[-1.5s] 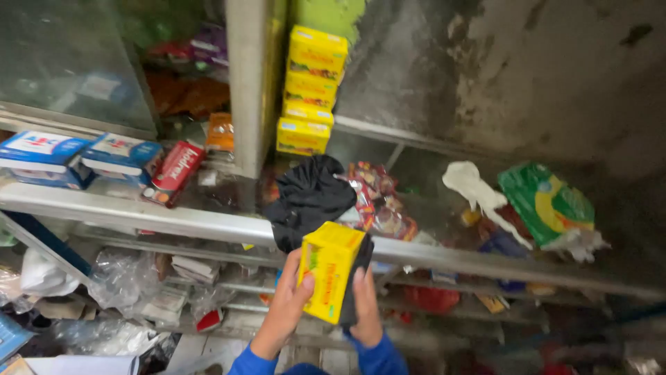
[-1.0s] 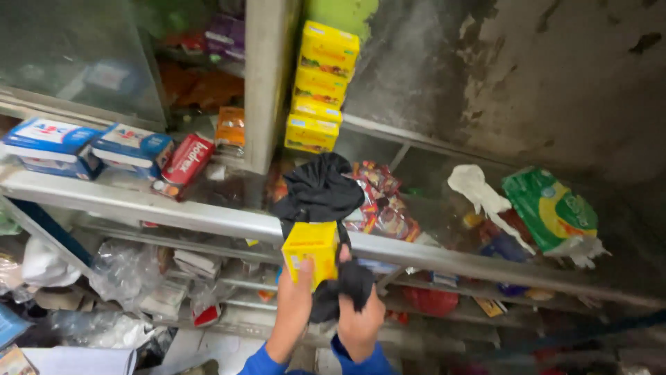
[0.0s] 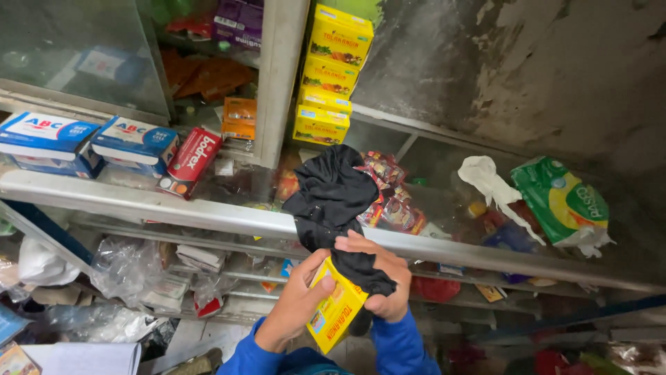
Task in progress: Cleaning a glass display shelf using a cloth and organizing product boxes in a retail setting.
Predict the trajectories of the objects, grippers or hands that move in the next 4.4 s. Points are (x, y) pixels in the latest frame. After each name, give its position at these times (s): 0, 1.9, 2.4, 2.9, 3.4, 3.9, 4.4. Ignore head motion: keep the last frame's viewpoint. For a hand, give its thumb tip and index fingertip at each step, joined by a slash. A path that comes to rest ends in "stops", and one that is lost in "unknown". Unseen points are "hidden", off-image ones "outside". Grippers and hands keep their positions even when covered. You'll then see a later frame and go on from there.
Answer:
yellow Tolak Angin box: (335, 305) (318, 235) (326, 257) (303, 229) (313, 234) (361, 249) (392, 246)
black cloth: (333, 203) (349, 205) (345, 194) stops
white tissue: (490, 186) (490, 186) (490, 186) (490, 186) (485, 176) outside outside
left hand: (335, 277)/(348, 264) (306, 242)/(328, 224) (299, 226)/(320, 209) (284, 221)/(304, 201) (292, 225)/(306, 208) (330, 230)/(341, 214) (355, 220)/(383, 218)
right hand: (375, 305)/(344, 252) (331, 299)/(381, 248) (360, 272)/(348, 237) (338, 307)/(335, 298) (480, 203)/(482, 183) (652, 218)/outside (637, 249)/(659, 240)

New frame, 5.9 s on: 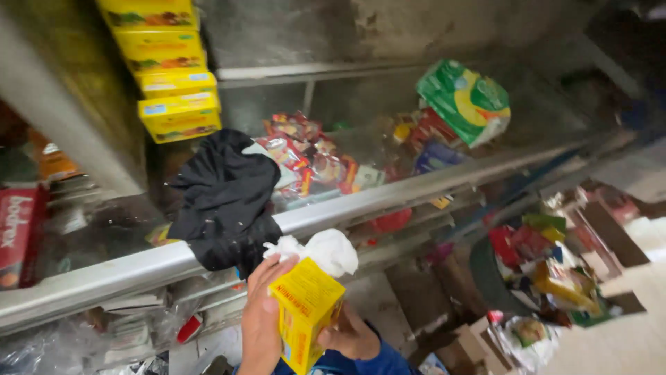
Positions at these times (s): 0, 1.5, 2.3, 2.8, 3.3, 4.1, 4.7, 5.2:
yellow Tolak Angin box: (306, 310) (357, 128) (305, 153) stops
white tissue: (325, 252) (359, 88) outside outside outside outside outside outside
left hand: (266, 298)/(291, 269) (261, 247)/(280, 246) (51, 266)/(83, 222) outside outside/(22, 234) outside outside outside
right hand: (319, 330)/(299, 297) (352, 125)/(369, 115) (48, 365)/(25, 283) outside outside outside (17, 46)/outside (60, 1)/(85, 8)

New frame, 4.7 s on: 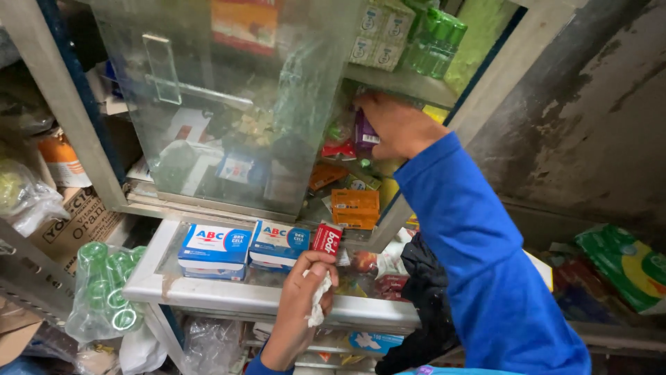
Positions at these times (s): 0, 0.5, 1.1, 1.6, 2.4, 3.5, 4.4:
white tissue: (318, 297) (315, 286) (359, 180) (375, 131) hidden outside outside
left hand: (324, 261)/(333, 262) (318, 250)/(331, 255) (368, 177)/(373, 152) (380, 129)/(377, 116) (362, 107)/(361, 101) outside outside
right hand: (378, 151)/(356, 100) (383, 126)/(385, 129) (383, 118)/(384, 116) (370, 113)/(388, 87) (382, 100)/(395, 95) outside/(317, 370) outside

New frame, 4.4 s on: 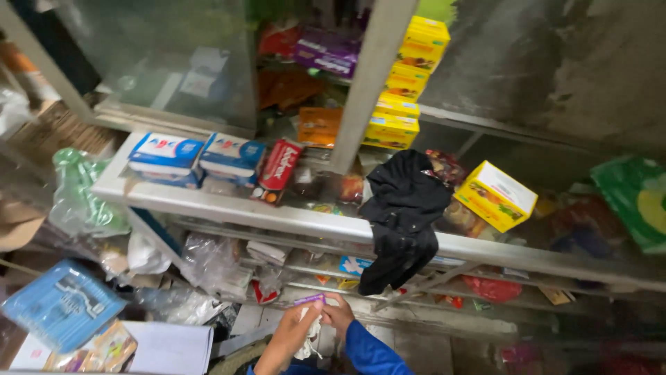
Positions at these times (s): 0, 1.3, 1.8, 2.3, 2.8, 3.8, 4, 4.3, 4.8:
yellow Tolak Angin box: (495, 196) (495, 196) (495, 196) (495, 196) (495, 196) (536, 146) (520, 149) (514, 167) (484, 155)
white tissue: (309, 333) (356, 313) (360, 311) (388, 307) (490, 248) (560, 114) (511, 149) (508, 185) (496, 234)
left hand: (322, 299)/(328, 325) (371, 289)/(373, 311) (373, 287)/(375, 308) (384, 269)/(405, 289) (458, 265)/(470, 239) (539, 124)/(522, 133) (502, 135)/(500, 148) (493, 162)/(481, 143) (467, 160)/(465, 145)

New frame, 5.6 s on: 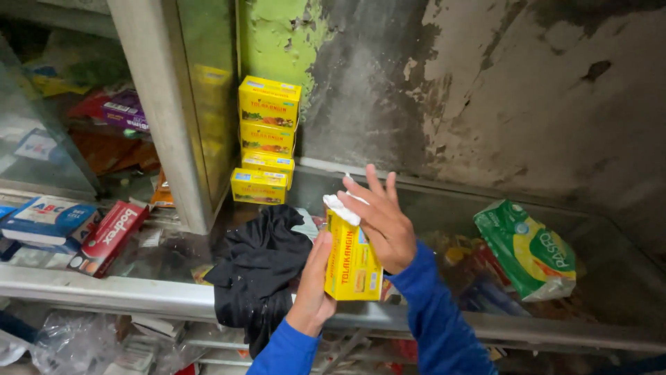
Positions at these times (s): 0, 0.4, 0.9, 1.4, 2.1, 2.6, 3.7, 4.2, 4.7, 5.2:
yellow Tolak Angin box: (353, 258) (334, 243) (346, 258) (348, 275) (363, 287) (331, 261) (336, 257) (335, 255) (369, 250) (373, 115)
white tissue: (342, 207) (374, 288) (369, 243) (352, 216) (378, 242) (353, 236) (369, 223) (380, 298) (389, 305) (408, 129)
left hand: (329, 237)/(340, 220) (307, 234)/(332, 222) (327, 237)/(335, 207) (332, 251)/(344, 232) (344, 246)/(362, 235) (319, 248)/(337, 237) (325, 254)/(342, 237) (319, 267)/(323, 237) (349, 276)/(326, 217) (275, 222)/(267, 228)
right hand: (357, 222)/(342, 200) (394, 291)/(379, 281) (369, 285)/(367, 249) (377, 240)/(357, 215) (407, 224)/(380, 245) (359, 285)/(348, 244) (364, 262)/(345, 238) (392, 253)/(360, 235) (388, 273)/(368, 257) (381, 133)/(398, 109)

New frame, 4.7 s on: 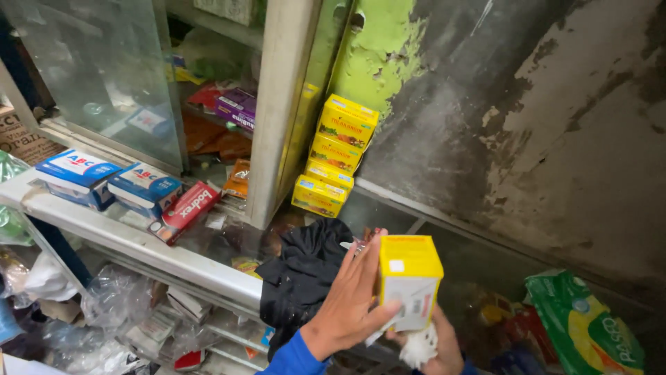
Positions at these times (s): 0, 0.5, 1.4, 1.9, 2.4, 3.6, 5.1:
yellow Tolak Angin box: (409, 281) (440, 148) (360, 92) stops
white tissue: (418, 344) (477, 171) (395, 112) (394, 97) (393, 101) (389, 158) (449, 275)
left hand: (393, 302)/(380, 237) (328, 230)/(320, 234) (341, 141)/(328, 107) (341, 134)/(328, 103) (342, 135)/(326, 105) (343, 234)/(345, 209) outside
right hand: (424, 310)/(405, 288) (449, 169)/(470, 150) (378, 114)/(399, 89) (373, 119)/(398, 89) (372, 120)/(396, 91) (393, 165)/(392, 156) (448, 260)/(443, 259)

